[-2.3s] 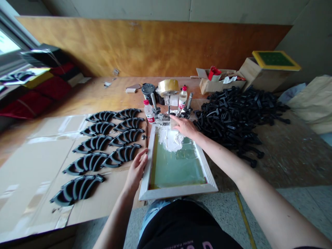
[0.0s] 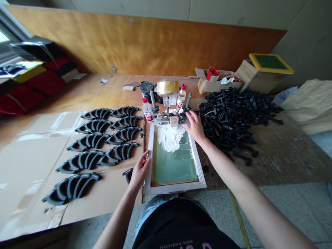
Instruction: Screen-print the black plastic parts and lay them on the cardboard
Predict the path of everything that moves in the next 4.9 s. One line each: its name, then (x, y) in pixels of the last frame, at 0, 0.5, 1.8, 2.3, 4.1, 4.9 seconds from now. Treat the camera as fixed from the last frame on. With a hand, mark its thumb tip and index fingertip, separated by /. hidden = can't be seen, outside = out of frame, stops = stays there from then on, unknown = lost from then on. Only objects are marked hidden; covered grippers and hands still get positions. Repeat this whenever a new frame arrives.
screen printing frame with green mesh: (174, 156) (172, 156) (173, 121) stops
small wooden squeegee: (174, 122) (171, 145) (174, 109) stops
curved black plastic part: hidden hidden (172, 144) (169, 144) (156, 164) (155, 167)
white wiping cloth: hidden hidden hidden hidden (201, 139) (163, 167)
left hand: (151, 158)/(149, 152) (151, 159)/(149, 154) (162, 147)/(165, 147) (174, 165)/(176, 165) (157, 169)/(154, 164) (155, 170)/(151, 164)
right hand: (186, 125)/(186, 116) (176, 146)/(173, 147) (178, 146)/(177, 147) (173, 147)/(172, 144) (199, 136)/(198, 136) (169, 172)/(161, 171)

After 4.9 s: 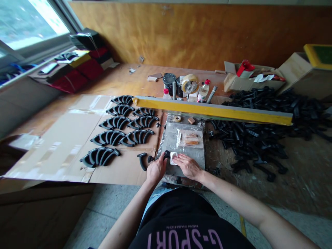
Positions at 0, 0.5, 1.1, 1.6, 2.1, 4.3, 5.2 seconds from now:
curved black plastic part: (166, 156) (165, 157) (165, 157) (164, 158) (166, 157) hidden (213, 156)
white wiping cloth: (174, 158) (170, 154) (195, 153) (180, 161) hidden hidden hidden
left hand: (166, 160)/(163, 153) (165, 160)/(162, 154) (165, 160)/(163, 154) (166, 160)/(163, 154) (168, 158)/(166, 155) (204, 158)/(199, 161) (209, 164)/(209, 160)
right hand: (179, 164)/(172, 161) (167, 152)/(169, 148) (189, 152)/(192, 150) (176, 157)/(175, 155) (190, 146)/(187, 144) (215, 128)/(214, 125) (245, 135)/(238, 130)

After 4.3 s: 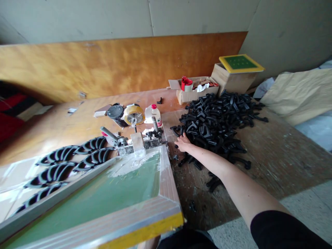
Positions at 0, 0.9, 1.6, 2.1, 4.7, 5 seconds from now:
screen printing frame with green mesh: (112, 197) (112, 197) (112, 197) (135, 208) (41, 248) (41, 248)
curved black plastic part: hidden (195, 150) (139, 190) hidden hidden outside
left hand: (166, 207)/(168, 205) (172, 217)/(175, 206) (83, 242)/(96, 224) (48, 234)/(86, 211) unknown
right hand: (178, 149)/(177, 146) (203, 150)/(197, 146) (147, 188)/(152, 173) (169, 158)/(169, 152) (204, 159)/(201, 158) (188, 160)/(188, 156)

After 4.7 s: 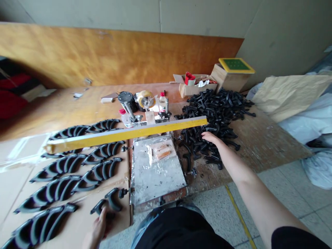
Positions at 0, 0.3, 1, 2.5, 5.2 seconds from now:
screen printing frame with green mesh: (132, 133) (132, 133) (149, 166) (144, 138) (146, 128)
curved black plastic part: hidden (107, 207) (98, 205) stops
curved black plastic part: hidden (196, 133) hidden (153, 151) (82, 231)
right hand: (204, 138)/(202, 137) (192, 136)/(192, 133) unknown

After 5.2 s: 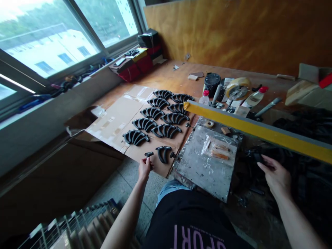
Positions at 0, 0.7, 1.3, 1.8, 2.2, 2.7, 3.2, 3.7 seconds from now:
curved black plastic part: (149, 157) (154, 147) (154, 146) (154, 145) (155, 145) (156, 144) (156, 144) (180, 143)
left hand: (149, 157)/(150, 158) (153, 147)/(153, 146) (153, 147)/(152, 147) unknown

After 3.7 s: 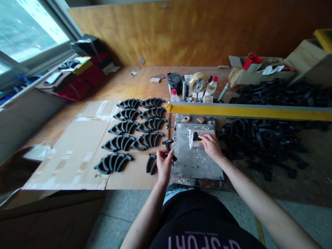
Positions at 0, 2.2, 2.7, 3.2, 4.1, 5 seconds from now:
curved black plastic part: (169, 147) hidden hidden hidden (182, 162) (183, 159)
white wiping cloth: hidden (202, 101) (209, 102) (235, 108) (187, 154) (194, 162)

